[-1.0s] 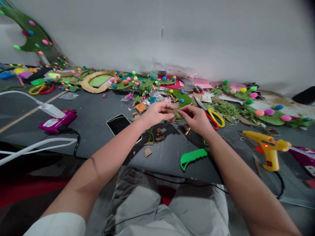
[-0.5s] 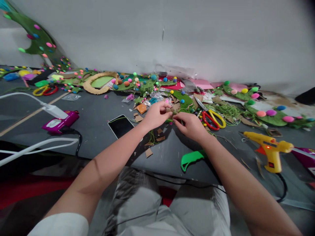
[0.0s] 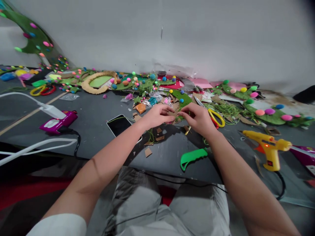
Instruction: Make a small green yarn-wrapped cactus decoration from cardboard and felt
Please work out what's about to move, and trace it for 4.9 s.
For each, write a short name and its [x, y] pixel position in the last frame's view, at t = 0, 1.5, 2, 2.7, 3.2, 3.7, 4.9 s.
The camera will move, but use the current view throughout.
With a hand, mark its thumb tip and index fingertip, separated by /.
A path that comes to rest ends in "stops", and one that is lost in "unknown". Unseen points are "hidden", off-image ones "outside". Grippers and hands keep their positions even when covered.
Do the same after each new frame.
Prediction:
small yarn-wrapped cardboard cutout: [176, 113] [175, 111] [169, 110] [173, 110] [170, 112] [174, 110] [175, 113]
left hand: [175, 119]/[175, 114] [174, 114]/[173, 108] [169, 114]/[172, 108] [173, 113]/[174, 107] [169, 116]/[172, 109] [174, 113]/[174, 109] [174, 115]/[175, 111]
right hand: [180, 113]/[180, 114] [178, 114]/[177, 116] [176, 118]/[173, 118] [176, 116]/[174, 117] stops

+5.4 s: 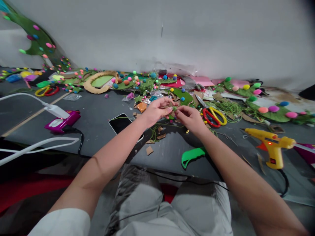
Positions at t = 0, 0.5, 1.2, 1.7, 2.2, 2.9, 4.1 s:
small yarn-wrapped cardboard cutout: [174, 109] [168, 110] [175, 110] [173, 109] [169, 110] [175, 111] [175, 116]
left hand: [174, 110]/[174, 106] [169, 111]/[171, 107] [175, 112]/[174, 109] [172, 109]/[173, 106] [169, 114]/[173, 111] [174, 113]/[177, 109] [173, 121]/[177, 113]

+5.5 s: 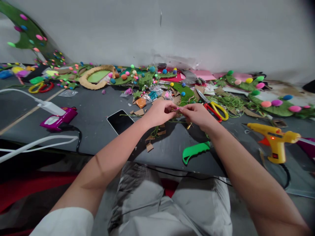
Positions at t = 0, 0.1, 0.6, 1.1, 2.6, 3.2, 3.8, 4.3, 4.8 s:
small yarn-wrapped cardboard cutout: [178, 109] [179, 109] [175, 102] [175, 98] [174, 108] [174, 100] [176, 109] [174, 108] [174, 100]
left hand: [177, 114]/[178, 111] [176, 113]/[178, 109] [174, 107]/[176, 103] [171, 98]/[171, 94] [173, 110]/[175, 109] [171, 100]/[172, 96] [174, 109]/[176, 107] [172, 109]/[177, 110] [170, 100]/[171, 96]
right hand: [177, 108]/[180, 114] [177, 107]/[181, 114] [177, 108]/[176, 109] [181, 108]/[175, 104] [174, 109]/[175, 113] [180, 109]/[174, 107] [179, 111]/[176, 111] [177, 112]/[176, 112] [179, 109]/[173, 107]

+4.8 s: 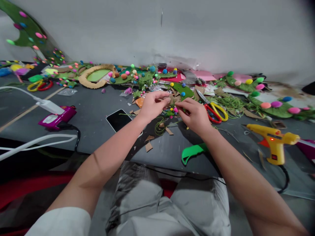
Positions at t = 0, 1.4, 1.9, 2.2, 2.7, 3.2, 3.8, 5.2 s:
small yarn-wrapped cardboard cutout: [174, 100] [176, 106] [173, 107] [174, 100] [174, 99] [175, 110] [173, 100] [175, 100]
left hand: [170, 100]/[172, 96] [173, 107]/[176, 104] [173, 109]/[175, 108] [171, 101]/[172, 97] [170, 99]/[172, 95] [172, 113]/[176, 112] [170, 100]/[171, 96] [172, 103]/[173, 100]

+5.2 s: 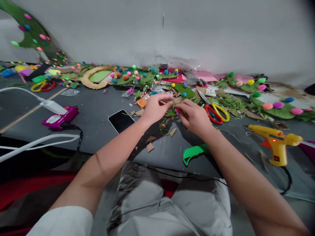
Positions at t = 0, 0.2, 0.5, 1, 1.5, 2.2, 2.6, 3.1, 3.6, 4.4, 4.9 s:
small yarn-wrapped cardboard cutout: [176, 101] [174, 100] [174, 100] [178, 110] [175, 101] [176, 110] [176, 101] [176, 111] [176, 101] [175, 112] [171, 110]
green yarn strand: [165, 127] [165, 126] [165, 126] [166, 126] [167, 123] [169, 125] [170, 124] [171, 124] [171, 123] stops
left hand: [173, 103]/[174, 100] [170, 99]/[171, 96] [170, 99]/[172, 95] [176, 111]/[178, 110] [171, 100]/[172, 96] [174, 111]/[178, 111] [173, 102]/[174, 98] [174, 111]/[176, 108] [173, 103]/[175, 101] [175, 112]/[176, 109] [173, 112]/[173, 108]
right hand: [180, 111]/[173, 109] [182, 110]/[173, 104] [182, 108]/[174, 106] [181, 110]/[179, 111] [181, 109]/[175, 108] [180, 113]/[178, 113] [181, 110]/[177, 110] [180, 112]/[177, 113] [180, 111]/[176, 110] [179, 112]/[176, 113] [175, 110]/[174, 113]

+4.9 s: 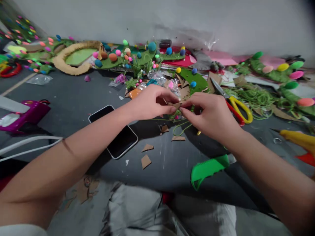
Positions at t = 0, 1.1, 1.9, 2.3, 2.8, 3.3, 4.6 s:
small yarn-wrapped cardboard cutout: [176, 108] [171, 115] [172, 112] [171, 120] [169, 123] [168, 115] [169, 109]
left hand: [179, 111]/[179, 105] [173, 113]/[177, 107] [172, 109]/[177, 102] [172, 117]/[178, 109] [170, 123]/[175, 115] [172, 113]/[174, 107] [169, 105]/[172, 97]
right hand: [182, 109]/[181, 112] [180, 114]/[176, 117] [180, 116]/[177, 118] [178, 118]/[179, 121] [176, 121]/[180, 126] [178, 118]/[172, 118] [181, 113]/[179, 118]

